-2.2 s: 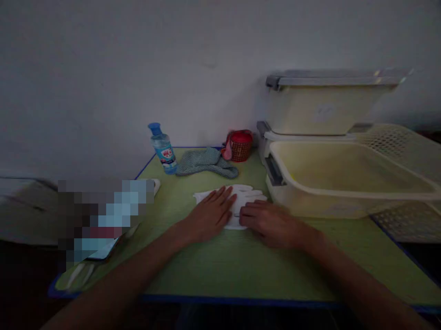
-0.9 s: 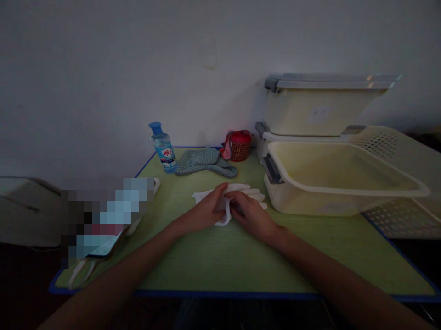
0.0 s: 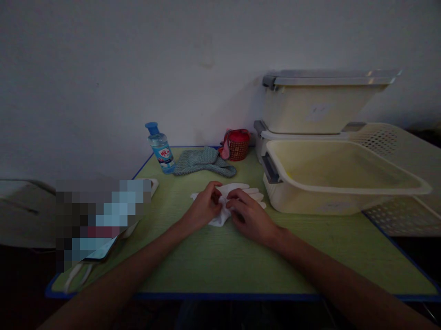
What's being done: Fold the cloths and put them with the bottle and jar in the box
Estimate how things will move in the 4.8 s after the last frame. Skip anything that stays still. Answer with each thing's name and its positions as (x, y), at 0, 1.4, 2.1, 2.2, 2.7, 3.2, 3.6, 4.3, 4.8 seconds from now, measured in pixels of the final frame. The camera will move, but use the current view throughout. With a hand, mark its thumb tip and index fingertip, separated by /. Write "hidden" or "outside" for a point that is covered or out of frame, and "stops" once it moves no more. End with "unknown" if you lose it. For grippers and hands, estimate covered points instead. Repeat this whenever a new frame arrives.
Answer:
pair of white gloves: (225, 204) (222, 213) (221, 210) (221, 209) (222, 220) (222, 228) (222, 218) (223, 215) (226, 208)
left hand: (219, 205)/(223, 187) (219, 207)/(225, 210) (219, 205)/(226, 209) (219, 207)/(227, 209) (222, 220)/(226, 225) (222, 224)/(228, 226) (217, 215)/(224, 207) (224, 210)/(222, 202) (224, 210)/(221, 194)
right hand: (233, 211)/(226, 212) (240, 218)/(236, 216) (235, 215)/(228, 212) (236, 212)/(229, 212) (239, 222)/(229, 223) (234, 227)/(231, 232) (242, 220)/(239, 209) (238, 220)/(235, 215) (240, 215)/(236, 206)

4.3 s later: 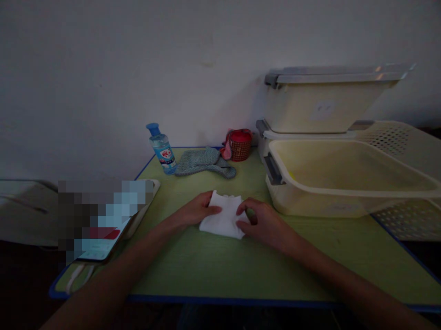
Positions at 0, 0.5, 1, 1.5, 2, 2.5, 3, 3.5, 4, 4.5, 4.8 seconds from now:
pair of white gloves: (225, 215) (227, 209) (229, 207) (234, 209) (233, 207) (232, 207) (228, 199) (225, 211) (230, 210) (225, 213) (227, 213)
left hand: (225, 211)/(223, 203) (225, 211)/(222, 195) (220, 201)/(219, 184) (236, 213)/(240, 197) (234, 215)/(238, 196) (232, 219)/(241, 200) (228, 199)/(232, 203) (220, 196)/(220, 180) (244, 227)/(242, 200) (222, 197)/(230, 190) (227, 211)/(232, 193)
right hand: (239, 221)/(236, 216) (241, 216)/(237, 207) (239, 215)/(236, 206) (241, 214)/(241, 205) (235, 227)/(234, 226) (240, 211)/(237, 215) (255, 197)/(249, 182) (241, 200)/(237, 193) (245, 196)/(241, 188) (240, 209)/(234, 210) (235, 218)/(231, 218)

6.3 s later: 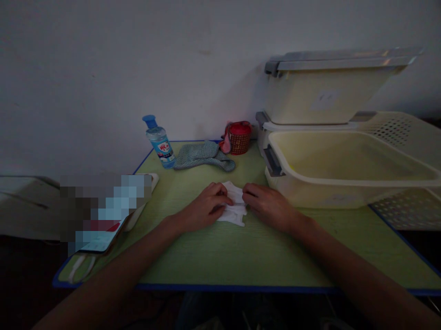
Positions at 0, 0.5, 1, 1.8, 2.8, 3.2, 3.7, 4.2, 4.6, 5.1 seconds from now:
left hand: (223, 206)/(234, 206) (231, 211)/(241, 209) (231, 210)/(240, 211) (218, 196)/(229, 202) (220, 206)/(225, 209) (225, 228)/(230, 206) (220, 211)/(228, 206) (220, 211)/(227, 206) (219, 207)/(228, 208) (222, 203)/(229, 204)
right hand: (248, 200)/(244, 204) (246, 203)/(242, 210) (248, 204)/(242, 211) (245, 208)/(239, 210) (237, 225)/(233, 214) (241, 217)/(237, 217) (235, 221)/(235, 212) (239, 212)/(234, 208) (241, 210)/(235, 210) (241, 211)/(237, 214)

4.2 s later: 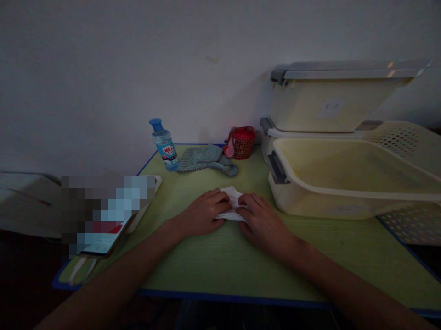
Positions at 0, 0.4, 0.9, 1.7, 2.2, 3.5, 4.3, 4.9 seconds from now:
left hand: (222, 216)/(230, 212) (221, 212)/(230, 214) (225, 208)/(231, 209) (229, 198)/(232, 200) (229, 194)/(229, 188) (230, 194)/(231, 193) (229, 195)/(231, 198) (227, 194)/(230, 188)
right hand: (242, 218)/(236, 214) (243, 216)/(237, 216) (243, 217)/(240, 220) (243, 203)/(241, 204) (245, 199)/(244, 197) (243, 200)/(235, 197) (240, 206)/(243, 205) (242, 199)/(245, 203)

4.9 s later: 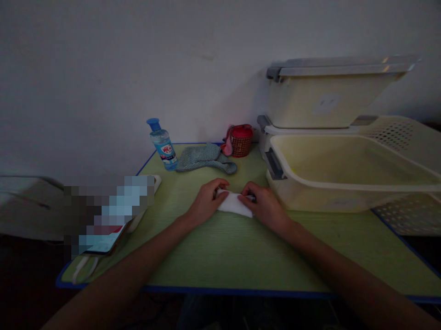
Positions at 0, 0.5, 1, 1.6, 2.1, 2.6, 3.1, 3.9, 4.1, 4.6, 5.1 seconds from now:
pair of white gloves: (234, 204) (234, 202) (240, 204) (240, 205) (237, 198) (240, 213) (241, 213) (243, 214) (243, 214) (244, 218) (241, 211)
left hand: (226, 191)/(229, 186) (225, 188)/(228, 183) (244, 217)/(245, 190) (240, 217)/(244, 194) (237, 212)/(240, 209) (246, 233)/(252, 218) (249, 239)/(258, 214) (246, 244)/(257, 214) (246, 244)/(259, 220) (245, 244)/(259, 224) (244, 240)/(256, 217)
right hand: (241, 196)/(244, 199) (241, 197)/(241, 198) (244, 194)/(243, 195) (249, 211)/(237, 203) (240, 195)/(244, 182) (234, 205)/(220, 201) (235, 197)/(221, 197) (239, 200)/(237, 196) (240, 195)/(238, 193) (243, 185)/(237, 194) (257, 171)/(245, 186)

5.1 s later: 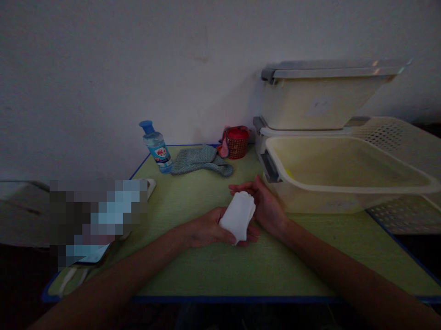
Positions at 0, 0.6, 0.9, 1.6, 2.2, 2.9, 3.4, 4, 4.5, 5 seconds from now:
pair of white gloves: (237, 216) (235, 215) (234, 220) (236, 217) (235, 195) (226, 209) (224, 211) (224, 210) (229, 199) (223, 193)
left hand: (240, 247)/(252, 222) (241, 246)/(251, 213) (251, 228)/(252, 212) (247, 247)/(254, 227) (230, 200)/(227, 192) (224, 193)/(222, 197) (220, 186)/(217, 197) (220, 185)/(216, 194) (223, 187)/(221, 197) (217, 184)/(213, 192)
right hand: (252, 175)/(240, 190) (234, 198)/(233, 187) (230, 202)/(230, 190) (234, 195)/(234, 189) (243, 188)/(242, 177) (233, 220)/(230, 219) (222, 217)/(224, 221) (224, 215)/(222, 219) (231, 202)/(226, 207) (228, 205)/(229, 221)

